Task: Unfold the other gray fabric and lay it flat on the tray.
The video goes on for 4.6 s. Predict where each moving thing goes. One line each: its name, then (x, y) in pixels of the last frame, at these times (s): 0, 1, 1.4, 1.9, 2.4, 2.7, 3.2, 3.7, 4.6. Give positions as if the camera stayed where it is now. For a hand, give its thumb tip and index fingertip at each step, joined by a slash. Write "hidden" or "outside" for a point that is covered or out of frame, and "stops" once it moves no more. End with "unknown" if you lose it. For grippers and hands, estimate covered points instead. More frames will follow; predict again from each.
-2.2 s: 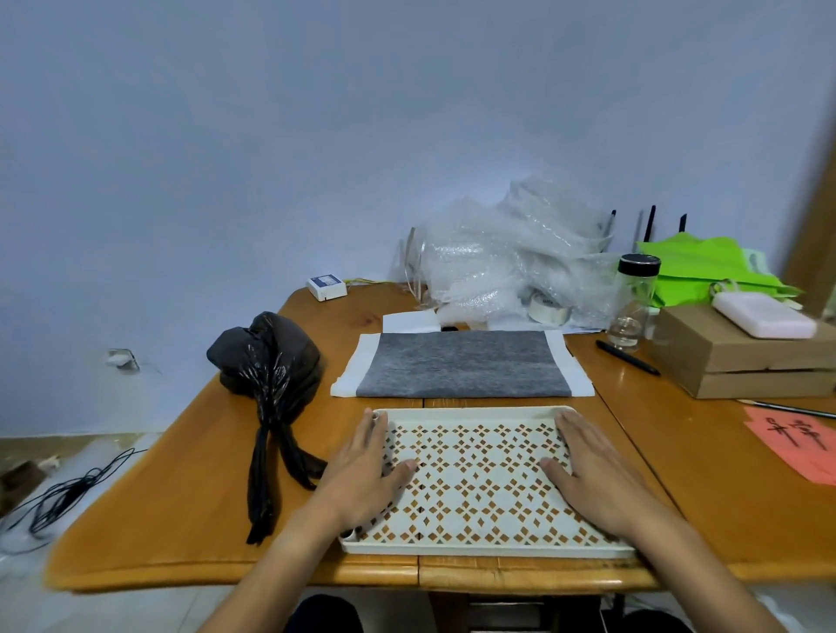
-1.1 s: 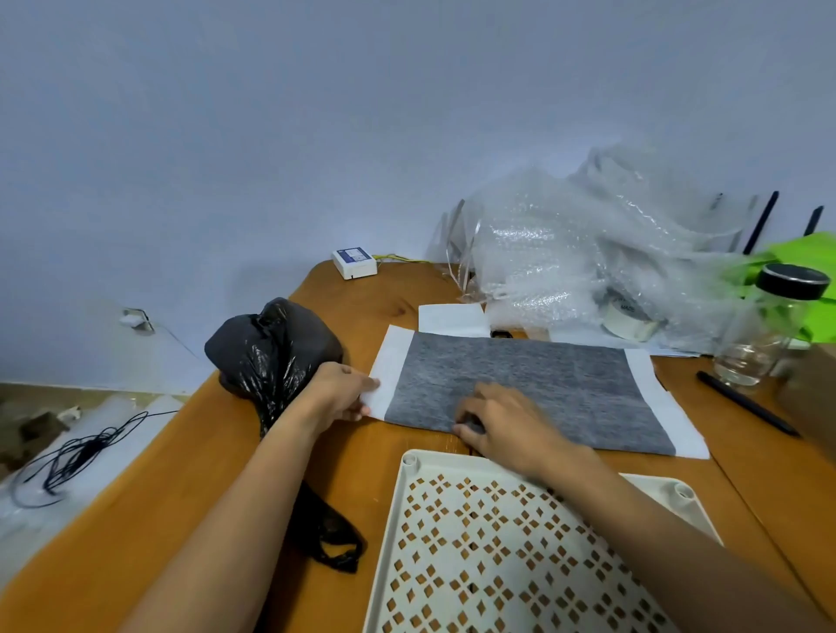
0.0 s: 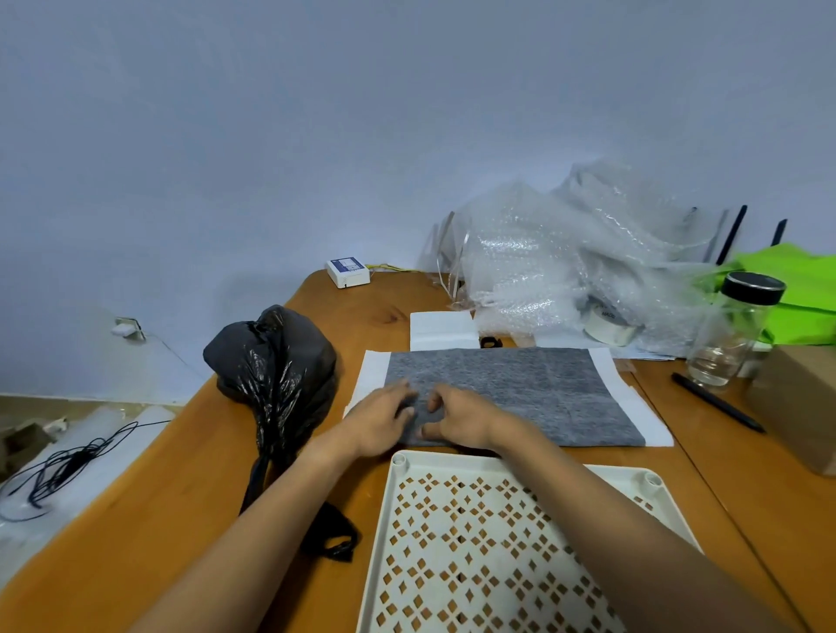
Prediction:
gray fabric with white edges: (507, 395) (498, 396) (497, 401) (502, 390) (503, 388) (504, 391) (495, 397) (478, 396) (510, 393)
left hand: (412, 409)/(415, 390) (520, 348)/(518, 347) (568, 363)/(544, 361) (550, 339)/(539, 343) (530, 324)/(538, 322) (528, 317)/(542, 319) (518, 311)/(538, 315) (512, 302)/(524, 308) (569, 444)/(558, 418)
right hand: (415, 431)/(429, 411) (577, 436)/(572, 421) (571, 427)/(577, 433) (582, 415)/(579, 420) (583, 383)/(581, 374) (587, 396)/(588, 367) (587, 389)/(610, 370) (568, 381)/(584, 390) (614, 421)/(613, 430)

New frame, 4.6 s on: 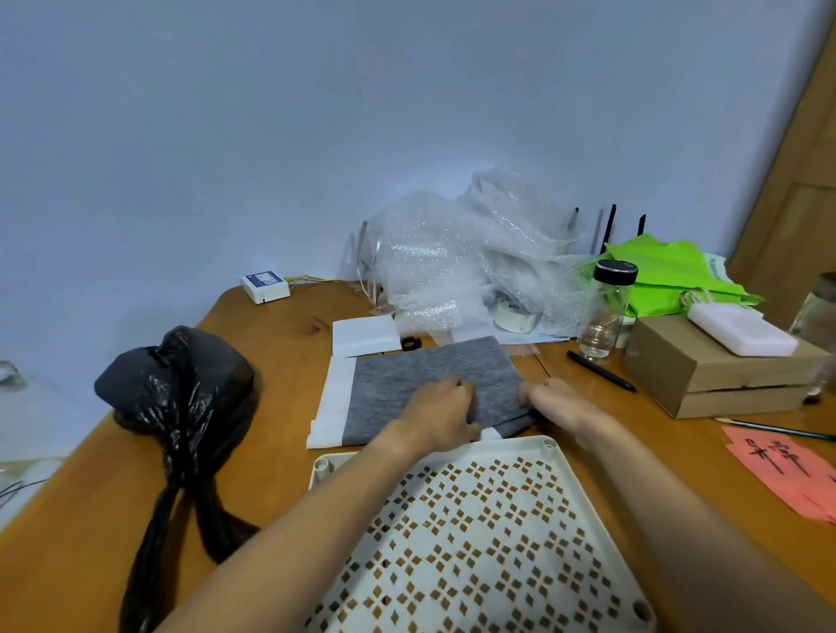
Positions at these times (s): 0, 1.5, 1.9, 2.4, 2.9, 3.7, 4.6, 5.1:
gray fabric with white edges: (426, 385) (436, 388) (427, 396) (424, 401) (437, 399) (422, 399) (427, 399) (427, 391)
left hand: (481, 424)/(471, 403) (463, 420)/(468, 425) (377, 421)/(333, 435) (363, 440)/(339, 436) (356, 441)/(329, 446) (335, 425)/(323, 434) (347, 431)/(322, 417) (362, 406)/(336, 400)
right hand: (516, 397)/(517, 406) (524, 419)/(515, 417) (511, 401)/(512, 412) (449, 371)/(458, 377) (443, 333)/(440, 344) (367, 363)/(370, 356) (377, 361)/(383, 360) (385, 337)/(394, 339)

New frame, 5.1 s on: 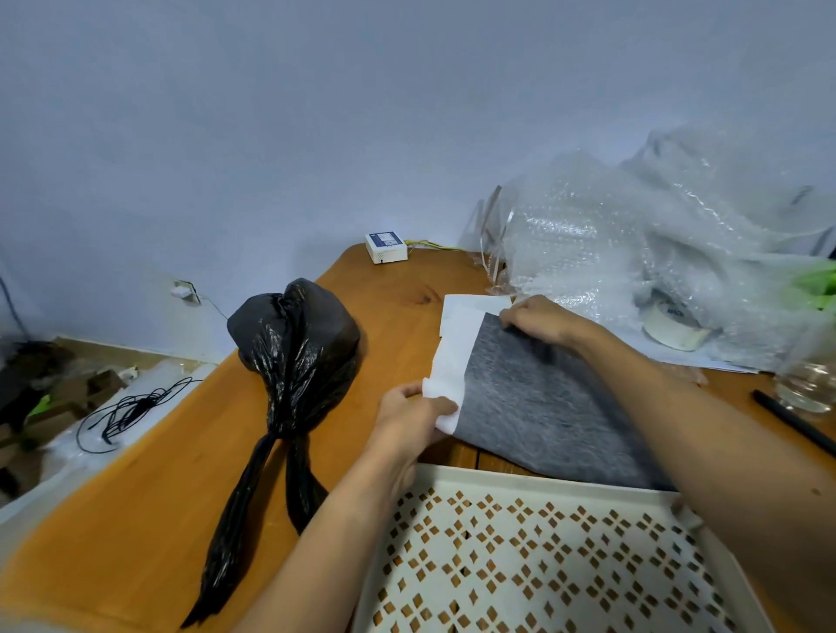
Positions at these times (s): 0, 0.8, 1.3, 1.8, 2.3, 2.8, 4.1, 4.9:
gray fabric with white edges: (542, 402) (552, 394) (559, 398) (563, 400) (567, 393) (544, 409) (558, 413) (555, 412)
left hand: (461, 404)/(435, 388) (456, 400)/(412, 343) (484, 399)/(477, 388) (486, 411)/(482, 393) (481, 405)/(492, 411) (487, 384)/(468, 405) (508, 398)/(498, 369) (500, 415)/(477, 401)
right hand: (501, 326)/(511, 330) (509, 316)/(514, 312) (531, 318)/(497, 315) (522, 303)/(511, 314) (515, 296)/(514, 305) (488, 338)/(478, 339) (531, 434)/(528, 428) (643, 400)/(640, 424)

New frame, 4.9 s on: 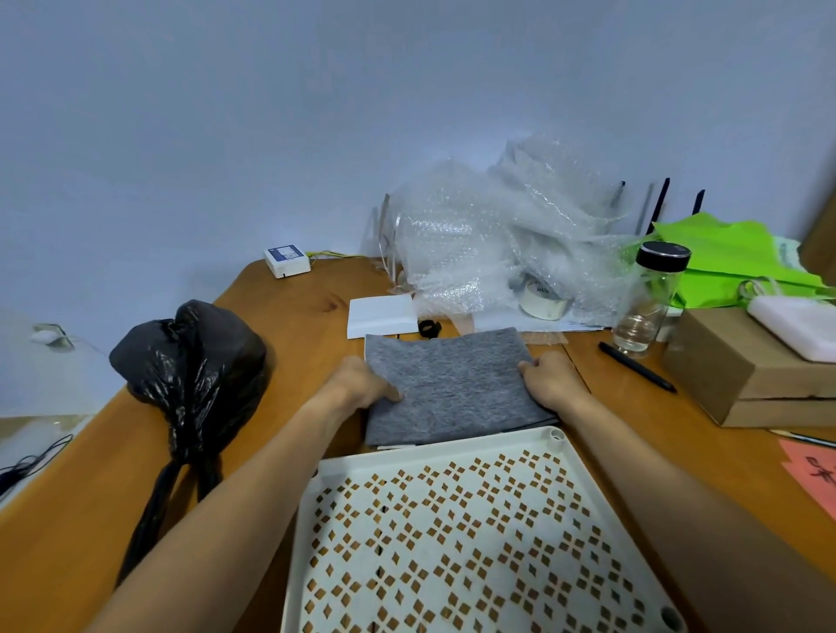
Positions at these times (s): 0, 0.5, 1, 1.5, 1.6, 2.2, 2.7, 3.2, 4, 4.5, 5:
gray fabric with white edges: (453, 386) (451, 342) (469, 470) (449, 545) (450, 549) (446, 503) (446, 476) (447, 477) (447, 485) (445, 488) (448, 497)
white perforated plastic tray: (468, 538) (468, 538) (468, 538) (468, 538) (460, 527) (448, 502) (449, 493) stops
left hand: (406, 398)/(386, 390) (389, 353)/(383, 346) (373, 481)/(349, 452) (353, 569)/(317, 474) (343, 587)/(324, 492) (374, 522)/(366, 470) (351, 395)/(326, 364) (357, 388)/(353, 384) (426, 455)/(440, 433) (382, 450)/(369, 429) (379, 546)/(380, 462)
right hand: (519, 363)/(520, 384) (542, 319)/(538, 333) (575, 416)/(565, 434) (564, 483)/(563, 473) (566, 488)/(567, 463) (560, 478)/(562, 434) (536, 413)/(560, 374) (530, 400)/(534, 393) (479, 451)/(459, 425) (520, 450)/(522, 432) (529, 521)/(509, 483)

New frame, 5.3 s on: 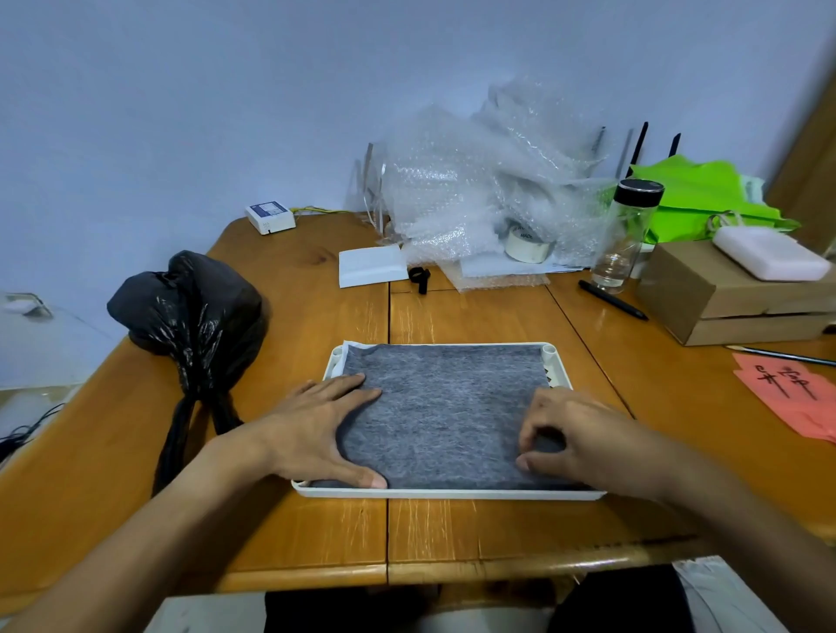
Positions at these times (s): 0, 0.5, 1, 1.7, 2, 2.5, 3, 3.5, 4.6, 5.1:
gray fabric with white edges: (444, 414) (443, 416) (444, 404) (438, 389) stops
white perforated plastic tray: (445, 418) (444, 426) (441, 411) (436, 396) stops
left hand: (381, 482)/(382, 384) (395, 507)/(384, 457) (408, 473)/(384, 430) (420, 463)/(387, 419) (384, 364)/(375, 341) (372, 370)/(367, 346) (383, 370)/(371, 346) (390, 407)/(377, 350) (396, 375)/(388, 359) (431, 396)/(424, 349)
right hand: (514, 455)/(521, 450) (542, 461)/(537, 455) (543, 452)/(534, 450) (520, 384)/(514, 373) (496, 384)/(483, 356) (496, 381)/(483, 355) (484, 385)/(490, 346) (482, 368)/(492, 345) (482, 387)/(503, 413) (454, 353)/(462, 342)

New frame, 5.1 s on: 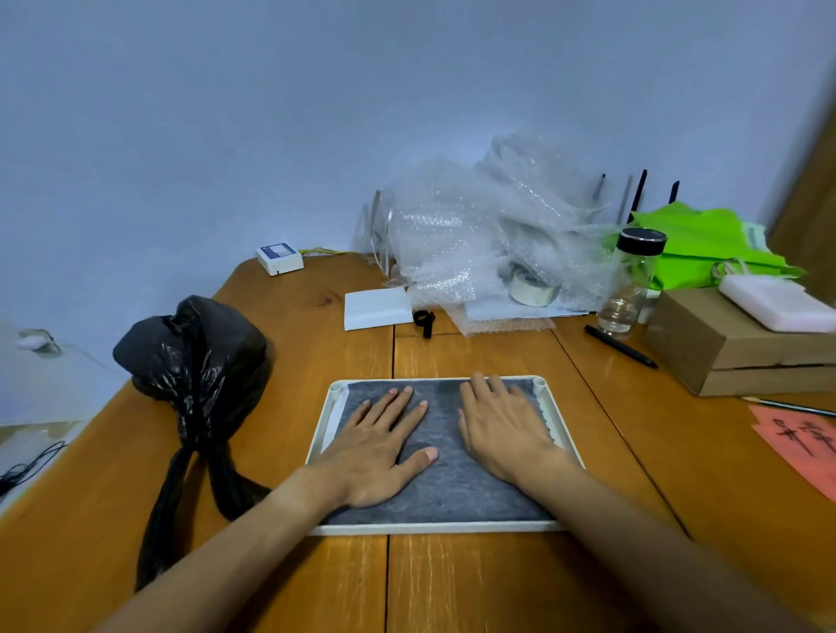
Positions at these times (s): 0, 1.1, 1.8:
left hand: (435, 450)/(428, 397) (399, 548)/(366, 522) (361, 503)/(350, 506)
right hand: (459, 403)/(466, 391) (486, 480)/(514, 502) (527, 456)/(536, 474)

